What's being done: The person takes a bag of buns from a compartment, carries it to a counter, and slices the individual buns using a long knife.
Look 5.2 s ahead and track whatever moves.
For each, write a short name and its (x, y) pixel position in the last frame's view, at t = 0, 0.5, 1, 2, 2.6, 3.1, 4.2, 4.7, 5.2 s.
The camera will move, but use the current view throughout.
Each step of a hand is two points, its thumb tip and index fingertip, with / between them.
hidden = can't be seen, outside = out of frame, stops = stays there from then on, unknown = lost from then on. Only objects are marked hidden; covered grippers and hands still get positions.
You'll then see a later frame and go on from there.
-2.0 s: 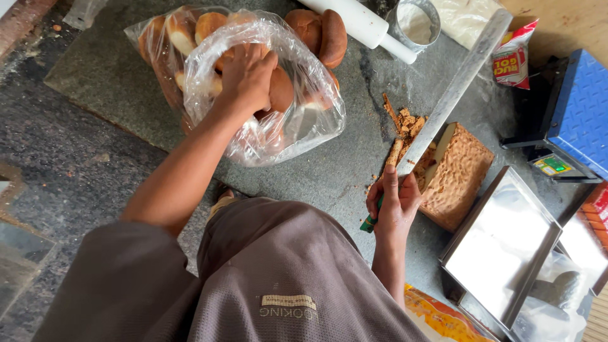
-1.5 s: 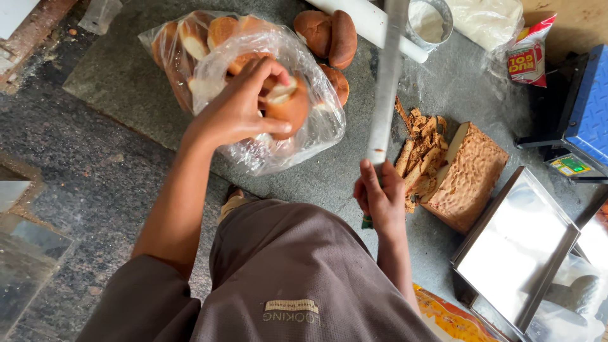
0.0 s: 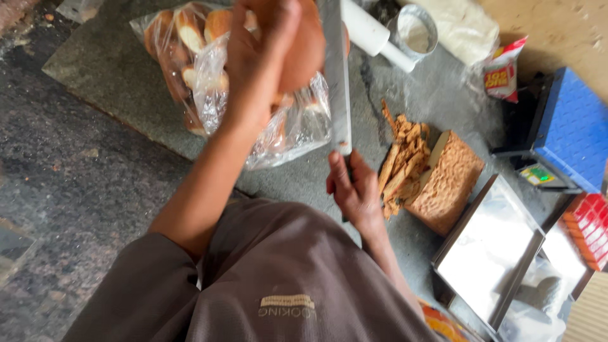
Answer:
long knife with green handle: (337, 90) (353, 83) (324, 98) (410, 70) (439, 102) (427, 117) (434, 128) (474, 157) (456, 148)
round brown bun: (290, 40) (315, 17) (297, 2) (344, 114) (365, 131) (365, 152) (371, 152) (368, 124) (352, 115)
left hand: (287, 25)/outside outside outside (313, 90)/(325, 79) (341, 114)/(361, 93) (357, 132)/(364, 121) (372, 179)/(365, 132) (376, 125)/(352, 79) (269, 106)/(276, 91)
right hand: (335, 157)/(333, 174) (345, 150)/(339, 163) (335, 161)/(340, 177) (362, 143)/(375, 149) (369, 148)/(399, 133) (364, 171)/(390, 152) (374, 162)/(402, 145) (430, 181)/(440, 175) (418, 177)/(420, 173)

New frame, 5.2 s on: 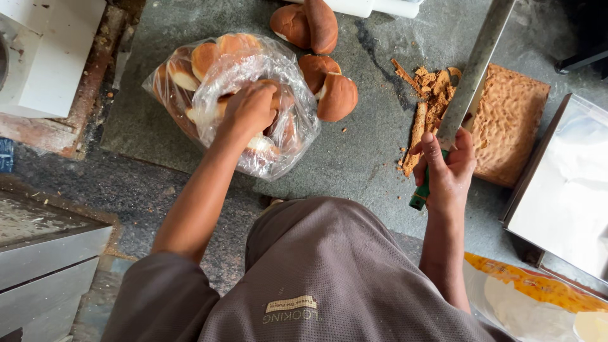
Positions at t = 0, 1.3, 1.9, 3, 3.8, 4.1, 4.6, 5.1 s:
long knife with green handle: (467, 87) (348, 71) (329, 79) (333, 81) (355, 45) (329, 69) (313, 85) (299, 69)
large brown bun: (266, 97) (281, 87) (287, 79) (290, 76) (327, 96) (290, 32) (297, 14) (310, 45)
left hand: (269, 109)/(272, 92) (256, 91)/(262, 72) (271, 95)/(270, 66) (277, 69)/(277, 47) (329, 88)/(325, 63) (280, 37)/(281, 20) (272, 18)/(278, 6) (275, 49)/(283, 31)
right hand: (429, 135)/(436, 128) (361, 137)/(355, 136) (352, 146)/(346, 156) (347, 147)/(345, 164) (358, 131)/(354, 154) (341, 142)/(338, 160) (331, 140)/(338, 152) (324, 137)/(334, 144)

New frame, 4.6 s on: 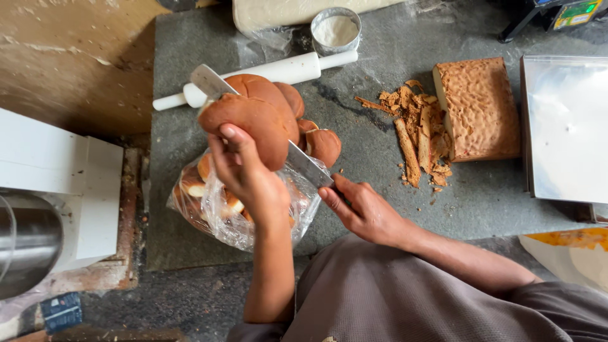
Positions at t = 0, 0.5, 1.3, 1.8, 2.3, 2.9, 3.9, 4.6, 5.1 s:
long knife with green handle: (290, 155) (274, 148) (284, 147) (329, 106) (375, 100) (391, 93) (424, 110) (429, 105) (420, 117)
large brown bun: (252, 119) (271, 132) (277, 128) (293, 133) (332, 149) (356, 164) (355, 159) stops
dented brown bun: hidden hidden hidden hidden hidden hidden hidden (245, 181) (263, 174)
left hand: (234, 131)/(237, 117) (246, 148)/(250, 129) (288, 161)/(241, 126) (300, 164)/(260, 129) (338, 183)/(305, 134) (348, 204)/(322, 142) (275, 162)/(269, 155) (240, 177)/(231, 167) (248, 157)/(251, 159)
right hand: (322, 191)/(333, 197) (316, 190)/(328, 191) (327, 184)/(342, 188) (347, 160)/(348, 173) (352, 152)/(361, 141) (357, 160)/(379, 134) (420, 133)/(417, 147) (422, 129)/(422, 139) (413, 147)/(417, 158)

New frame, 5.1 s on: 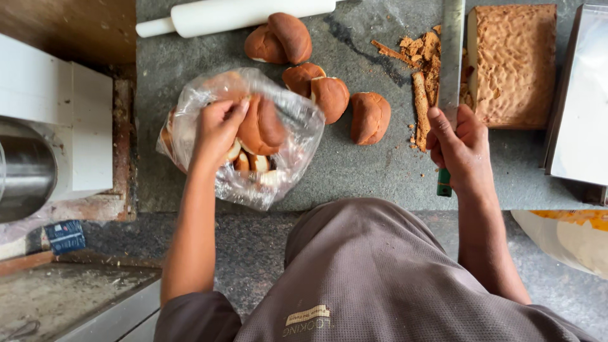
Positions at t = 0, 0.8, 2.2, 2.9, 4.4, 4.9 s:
long knife with green handle: (450, 74) (385, 53) (380, 70) (416, 54) (376, 68) (372, 67)
dented brown bun: (260, 125) (325, 128) (341, 145) (371, 117) (341, 38) (341, 38)
squarish brown bun: hidden hidden hidden hidden (304, 132) (317, 126)
left hand: (245, 104)/(248, 107) (322, 139)/(297, 101) (322, 157)/(319, 108) (318, 141)/(294, 107) (301, 143)/(294, 123) (338, 142)/(321, 111)
right hand: (435, 110)/(436, 123) (369, 133)/(382, 104) (364, 142)/(361, 130) (395, 111)/(392, 111) (361, 131)/(365, 116) (346, 145)/(360, 122)

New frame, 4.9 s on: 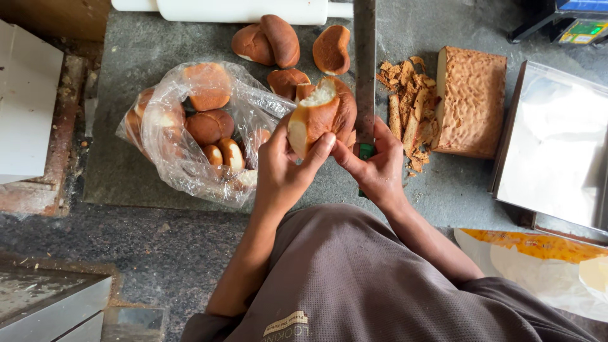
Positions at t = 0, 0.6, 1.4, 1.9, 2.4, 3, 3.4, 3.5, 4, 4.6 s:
long knife with green handle: (365, 76) (377, 83) (457, 69) (441, 87) (431, 61) (349, 87) (354, 72) (359, 72) (345, 82) (361, 86)
squarish brown bun: (321, 118) (322, 134) (349, 112) (373, 96) stops
golden brown bun: (206, 85) (206, 85) (206, 85) (206, 85) (211, 82) (256, 140) (311, 119) (313, 119) (327, 144) (333, 154)
left hand: (330, 141)/(314, 110) (314, 134)/(319, 120) (336, 103)/(329, 93) (230, 119)/(226, 114) (228, 94)/(210, 84) (267, 159)/(241, 116) (317, 183)/(311, 130) (317, 179)/(297, 116) (318, 150)/(310, 115) (304, 154)/(306, 124)
right hand: (332, 147)/(347, 127) (356, 140)/(364, 146) (426, 118)/(406, 127) (418, 127)/(402, 134) (406, 115)/(391, 122) (358, 133)/(344, 144) (341, 124)/(335, 108) (337, 130)/(338, 104) (336, 151)/(335, 123) (361, 150)/(349, 127)

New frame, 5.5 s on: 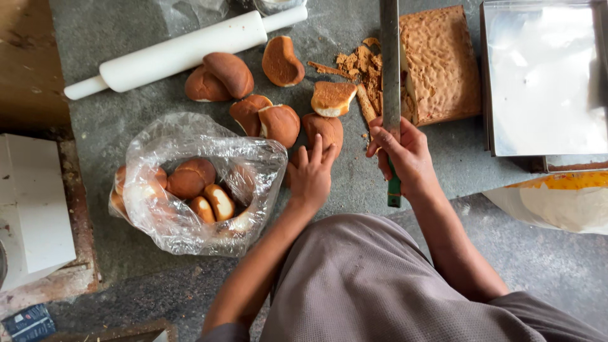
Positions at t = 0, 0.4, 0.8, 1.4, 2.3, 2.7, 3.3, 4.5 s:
long knife with green handle: (390, 85) (393, 75) (392, 73) (333, 116) (303, 166) (303, 166) (303, 166) hidden
clear plastic bag of buns: (198, 185) (198, 185) (198, 185) (198, 185) (186, 188) (174, 178) (225, 173) (250, 233)
left hand: (328, 170)/(333, 143) (335, 151)/(326, 108) (334, 135)/(320, 97) (201, 156)/(165, 141) (165, 234)/(103, 198) (210, 197)/(185, 167) (249, 190)/(236, 166) outside
right hand: (378, 128)/(372, 125) (378, 124)/(373, 121) (377, 121)/(372, 117) (338, 149)/(342, 137) (255, 164)/(234, 136) (165, 158)/(146, 146) (109, 127)/(112, 116) (92, 130)/(92, 118)

